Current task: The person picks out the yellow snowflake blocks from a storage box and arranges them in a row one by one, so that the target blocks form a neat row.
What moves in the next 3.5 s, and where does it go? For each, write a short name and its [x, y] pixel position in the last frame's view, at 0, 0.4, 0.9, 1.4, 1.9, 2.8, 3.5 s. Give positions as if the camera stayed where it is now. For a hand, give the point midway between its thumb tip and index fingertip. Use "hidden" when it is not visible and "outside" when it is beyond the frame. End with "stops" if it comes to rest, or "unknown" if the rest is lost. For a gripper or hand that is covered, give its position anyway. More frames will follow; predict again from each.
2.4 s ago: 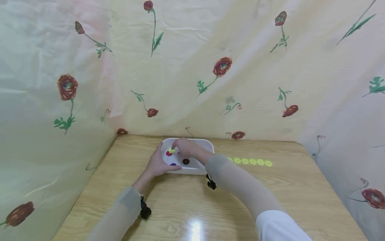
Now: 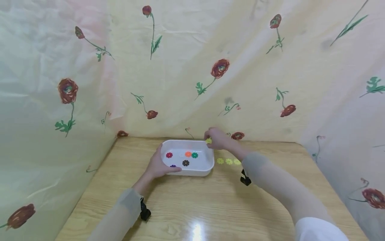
yellow snowflake block: [209, 141] [225, 142] [241, 145] [253, 146] [267, 151] [274, 158] [276, 161]
right hand: [212, 143] [229, 143] [245, 146] [257, 148] [271, 153] [279, 160] [282, 163]

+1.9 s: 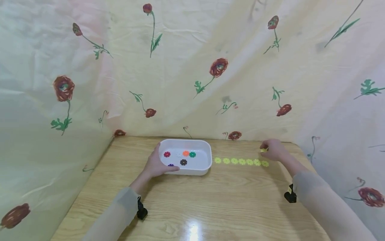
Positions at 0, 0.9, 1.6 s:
yellow snowflake block: [263, 150] [271, 157] [272, 159]
right hand: [267, 152] [276, 158] [278, 161]

